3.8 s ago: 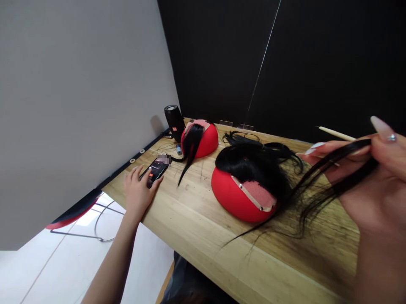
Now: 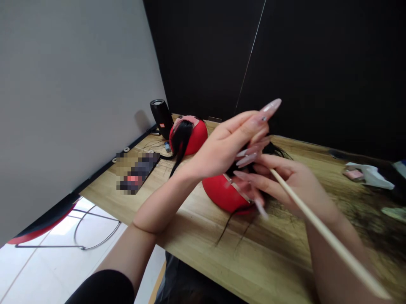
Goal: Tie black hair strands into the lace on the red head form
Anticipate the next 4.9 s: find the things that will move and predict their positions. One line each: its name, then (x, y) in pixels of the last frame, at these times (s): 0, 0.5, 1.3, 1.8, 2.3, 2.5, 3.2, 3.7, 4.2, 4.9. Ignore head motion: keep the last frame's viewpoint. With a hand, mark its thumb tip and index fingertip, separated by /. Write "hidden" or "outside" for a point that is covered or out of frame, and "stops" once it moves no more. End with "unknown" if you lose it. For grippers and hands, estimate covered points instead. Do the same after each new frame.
long wooden hook needle: (320, 226) (327, 211) (334, 193) (324, 209) (319, 205) (320, 204) (324, 199) (325, 200) (325, 199) (326, 193)
bunch of black hair strands: (240, 173) (188, 154) (198, 203) (201, 199) stops
left hand: (271, 110)/(257, 140) (205, 93)/(191, 130) (245, 193)/(231, 196) (242, 193)/(228, 195) (243, 192)/(229, 194) (243, 191)/(230, 194) (243, 191)/(229, 193) stops

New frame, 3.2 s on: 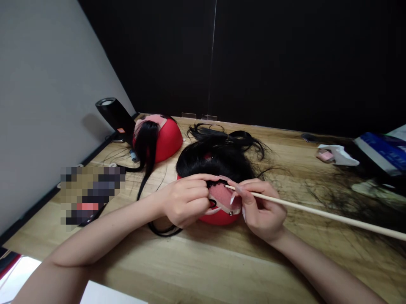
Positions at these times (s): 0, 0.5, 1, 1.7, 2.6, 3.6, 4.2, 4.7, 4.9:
long wooden hook needle: (311, 210) (311, 211) (312, 210) (313, 202) (313, 196) (289, 171) (284, 167) (289, 173) (292, 175)
left hand: (218, 209)/(203, 213) (216, 207)/(200, 213) (215, 208)/(199, 214) (215, 207)/(199, 214) (215, 208)/(199, 213) (219, 194)/(215, 196) (233, 229)/(219, 229) (242, 240)/(230, 243) (242, 240)/(228, 243)
right hand: (240, 189)/(239, 194) (241, 189)/(239, 193) (241, 189)/(238, 192) (242, 185)/(240, 190) (240, 184)/(238, 190) (252, 169)/(240, 183) (252, 166)/(242, 181) (249, 172)/(241, 183) (249, 174)/(242, 182)

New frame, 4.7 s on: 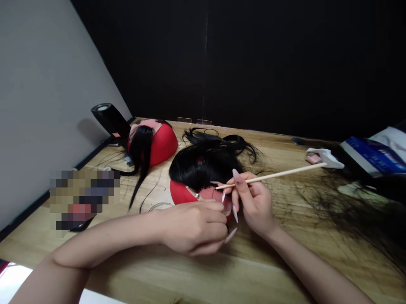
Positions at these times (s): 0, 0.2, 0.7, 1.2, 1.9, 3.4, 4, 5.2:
long wooden hook needle: (271, 177) (273, 178) (271, 178) (272, 179) (271, 180) (266, 170) (274, 172) (376, 175)
bunch of black hair strands: hidden hidden hidden hidden hidden hidden (161, 242) (189, 279)
left hand: (227, 241)/(218, 244) (228, 241)/(216, 244) (227, 238)/(217, 244) (227, 241)/(218, 241) (227, 240)/(214, 242) (224, 234)/(212, 236) (225, 234)/(211, 236) outside
right hand: (235, 176)/(229, 186) (235, 178)/(229, 185) (236, 176)/(230, 184) (236, 179)/(230, 188) (235, 181)/(227, 190) (230, 175)/(234, 191) (242, 170)/(240, 184) (342, 140)/(353, 156)

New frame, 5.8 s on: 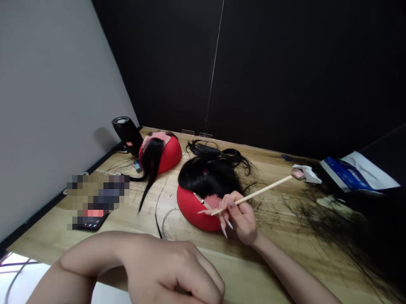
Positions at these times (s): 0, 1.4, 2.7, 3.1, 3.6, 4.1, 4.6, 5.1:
long wooden hook needle: (254, 194) (272, 201) (271, 195) (271, 196) (272, 196) (269, 193) (274, 199) (273, 198)
bunch of black hair strands: (181, 289) (181, 238) stops
left hand: outside (207, 214)/(200, 220) stops
right hand: (231, 199)/(226, 209) (231, 197)/(227, 199) (227, 194)/(228, 200) stops

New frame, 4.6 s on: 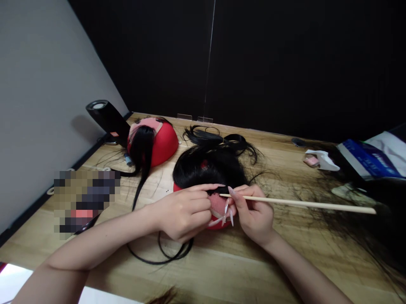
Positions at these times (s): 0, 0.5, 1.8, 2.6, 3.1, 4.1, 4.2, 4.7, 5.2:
long wooden hook needle: (296, 203) (295, 203) (293, 199) (279, 183) (282, 183) (271, 179) stops
bunch of black hair strands: (178, 255) (178, 255) (178, 255) (179, 256) (173, 257) (169, 261) stops
left hand: (211, 220)/(200, 228) (210, 220)/(200, 228) (210, 221)/(200, 227) (218, 207)/(215, 207) (223, 202)/(218, 199) (228, 236)/(217, 237) (229, 235)/(219, 236) (232, 233)/(228, 230) (234, 236)/(226, 235)
right hand: (232, 194)/(234, 202) (232, 194)/(233, 202) (234, 192)/(235, 202) (235, 183)/(238, 198) (235, 184)/(240, 196) (234, 181)/(238, 195) (234, 182)/(237, 194) (235, 183)/(236, 193) (234, 186)/(238, 197)

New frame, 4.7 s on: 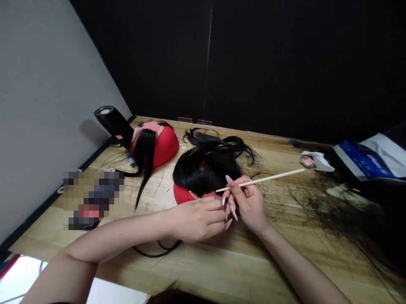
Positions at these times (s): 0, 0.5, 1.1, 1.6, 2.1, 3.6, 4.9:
long wooden hook needle: (261, 180) (259, 180) (260, 178) (268, 181) (281, 190) (276, 190) (277, 191)
bunch of black hair strands: (169, 249) (168, 249) (168, 250) (167, 250) (165, 253) (162, 253) (161, 252)
left hand: (225, 226)/(223, 225) (227, 229)/(220, 229) (226, 231)/(218, 230) (225, 238)/(218, 233) (226, 238)/(217, 236) (225, 239)/(211, 243) (225, 239)/(211, 241)
right hand: (228, 181)/(230, 191) (228, 184)/(231, 194) (227, 183)/(233, 194) (230, 180)/(237, 199) (227, 185)/(228, 201) (224, 194)/(220, 198) (228, 196)/(222, 202)

